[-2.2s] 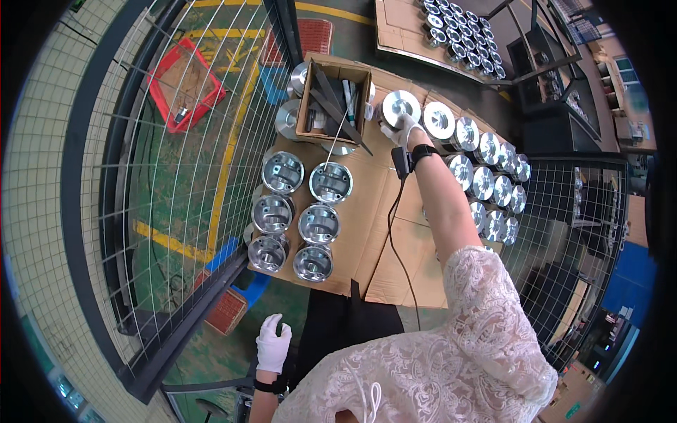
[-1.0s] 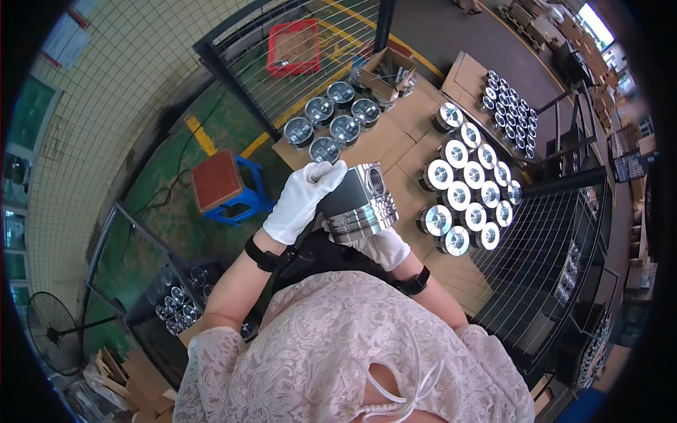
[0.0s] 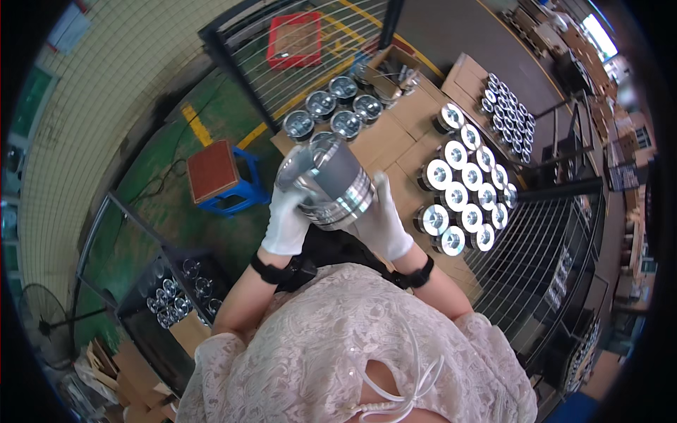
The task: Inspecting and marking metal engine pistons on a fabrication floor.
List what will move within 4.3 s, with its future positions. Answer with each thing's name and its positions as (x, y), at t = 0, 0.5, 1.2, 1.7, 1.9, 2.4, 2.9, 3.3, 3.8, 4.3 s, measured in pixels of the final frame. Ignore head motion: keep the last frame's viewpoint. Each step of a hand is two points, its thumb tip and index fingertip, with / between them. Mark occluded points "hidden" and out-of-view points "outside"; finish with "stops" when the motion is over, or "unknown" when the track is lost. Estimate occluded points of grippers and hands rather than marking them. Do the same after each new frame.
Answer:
metal engine piston: (328, 182) (383, 199) (356, 176) (355, 164) stops
metal engine piston: (449, 117) (449, 117) (449, 117) (449, 117) (449, 117) (434, 130) (398, 157) (369, 176) (337, 168) (347, 163)
left hand: (311, 181)/(308, 152) (368, 239)/(347, 162) (298, 210)/(293, 191) (278, 194)/(276, 183) (270, 189)/(268, 180) (278, 195)/(276, 188) (358, 162)/(354, 155) (332, 163)/(348, 154) (304, 156)/(322, 139) (314, 146)/(320, 119)
right hand: (365, 190)/(343, 166) (396, 178)/(370, 180) (359, 191)/(361, 187) (404, 149)/(400, 160) (454, 133)/(438, 136) (430, 150)/(428, 148) (390, 182)/(392, 170) (378, 186)/(408, 147) (385, 177)/(366, 144) (371, 179)/(374, 150)

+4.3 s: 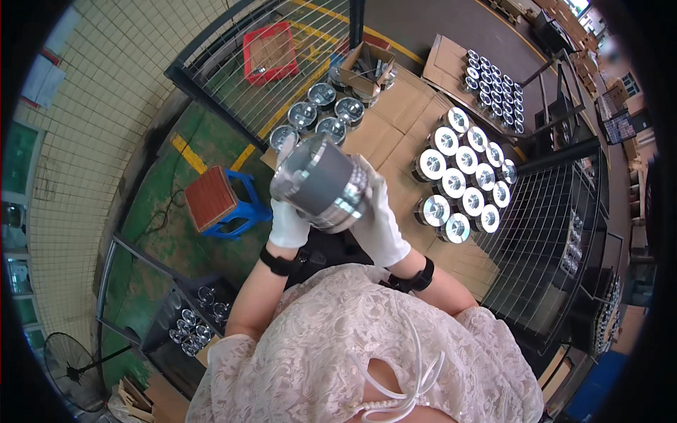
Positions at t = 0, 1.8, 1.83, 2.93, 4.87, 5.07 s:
metal engine piston: (323, 184) (272, 132) (273, 132) (271, 122) (273, 137) (274, 136)
left hand: (295, 167)/(297, 139) (274, 149)/(289, 142) (274, 149)/(290, 142) (271, 143)/(289, 141) (272, 159)/(290, 155) (272, 158)/(293, 154)
right hand: (354, 192)/(355, 160) (372, 65)/(373, 65) (370, 65)/(371, 65) (390, 71)/(393, 72) (386, 78)/(390, 79) (386, 78)/(391, 75)

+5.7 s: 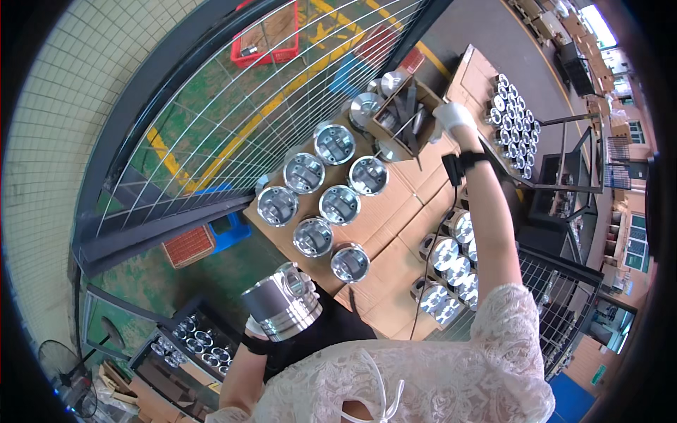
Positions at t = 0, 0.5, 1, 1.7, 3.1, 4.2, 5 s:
metal engine piston: (282, 304) (320, 337) (324, 377) (330, 382) (287, 339) (275, 297) (310, 369)
thin metal pick tool: (436, 135) (415, 300) (387, 390) (376, 392) hidden hidden hidden
left hand: (276, 277)/(296, 266) (305, 294)/(335, 288) (302, 334)/(330, 321) (307, 336)/(336, 326) (272, 297)/(293, 292) (270, 269)/(290, 264) (306, 340)/(333, 314)
right hand: (437, 116)/(441, 119) (422, 305)/(416, 304) (384, 387)/(387, 390) (376, 391)/(374, 390) (420, 114)/(424, 110) (415, 112)/(421, 105) (340, 299)/(339, 302)

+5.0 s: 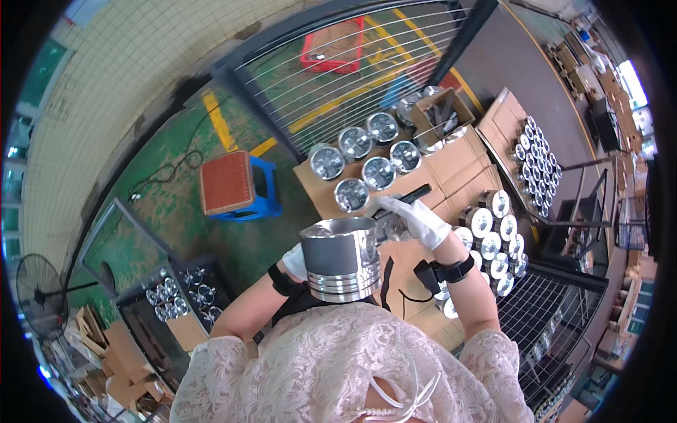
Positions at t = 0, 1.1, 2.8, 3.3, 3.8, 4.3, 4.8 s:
metal engine piston: (341, 258) (237, 214) (320, 24) stops
black marker pen: (403, 201) (232, 257) (339, 270) (439, 231) (393, 216) (341, 200) hidden
left hand: (343, 234)/(369, 226) (172, 231)/(187, 223) (254, 133)/(251, 134) (223, 217)/(223, 221) (212, 190)/(208, 192) (226, 67)/(229, 69) (221, 82)/(222, 85)
right hand: (379, 206)/(376, 215) (211, 252)/(208, 251) (335, 251)/(335, 262) (422, 202)/(429, 197) (399, 165)/(428, 146) (346, 177)/(364, 205) (372, 245)/(382, 267)

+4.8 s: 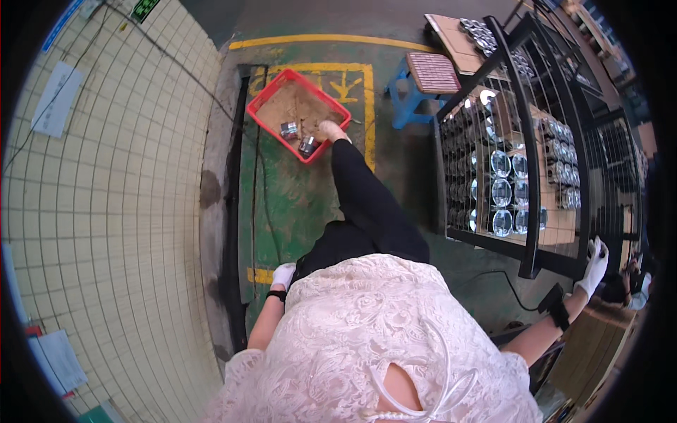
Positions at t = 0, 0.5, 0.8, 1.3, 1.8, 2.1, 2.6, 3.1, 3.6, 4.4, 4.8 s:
black marker pen: hidden hidden hidden hidden (588, 259) (599, 284) (573, 312) (564, 323) (590, 305) (620, 279) (616, 264)
left hand: (295, 266)/(294, 266) (286, 255)/(288, 253) (293, 271)/(295, 269) (288, 269)/(291, 270) (300, 250)/(302, 250) (324, 232)/(323, 235) (437, 252)/(432, 251) (482, 266)/(479, 262) (576, 260)/(575, 267) (610, 272)/(611, 276) (607, 270)/(606, 269)
right hand: (598, 240)/(597, 240) (589, 248)/(588, 247) (590, 246)/(588, 245) (587, 239)/(586, 239) (586, 244)/(583, 245) (604, 265)/(603, 260) (575, 304)/(576, 299) (567, 317)/(565, 314) (592, 298)/(592, 296) (626, 272)/(623, 276) (618, 258)/(616, 262)

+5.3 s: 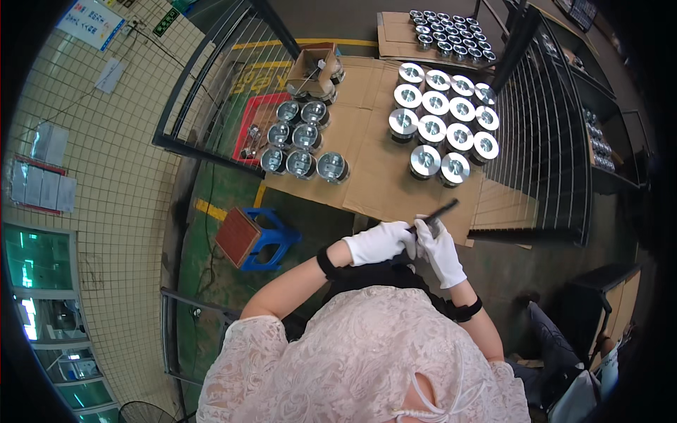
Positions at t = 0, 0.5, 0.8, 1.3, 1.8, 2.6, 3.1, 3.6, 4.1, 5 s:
metal engine piston: (403, 124) (403, 124) (403, 124) (404, 131) (381, 151) (305, 211) (258, 228) (229, 231) (239, 215) (221, 241)
left hand: (401, 248)/(407, 253) (292, 98)/(297, 102) (291, 90)/(297, 86) (265, 176)/(270, 169) (322, 185)/(321, 179) (296, 200)/(315, 195) (245, 219)/(266, 206) (220, 220)/(243, 201) (213, 218)/(233, 200) (235, 226)/(245, 205)
right hand: (418, 223)/(416, 221) (419, 213)/(421, 214) (403, 186)/(405, 193) (407, 143)/(398, 150) (391, 162)/(394, 160) (317, 200)/(325, 192) (292, 215)/(303, 199) (258, 237)/(254, 246) (273, 221)/(260, 214) (262, 242)/(241, 189)

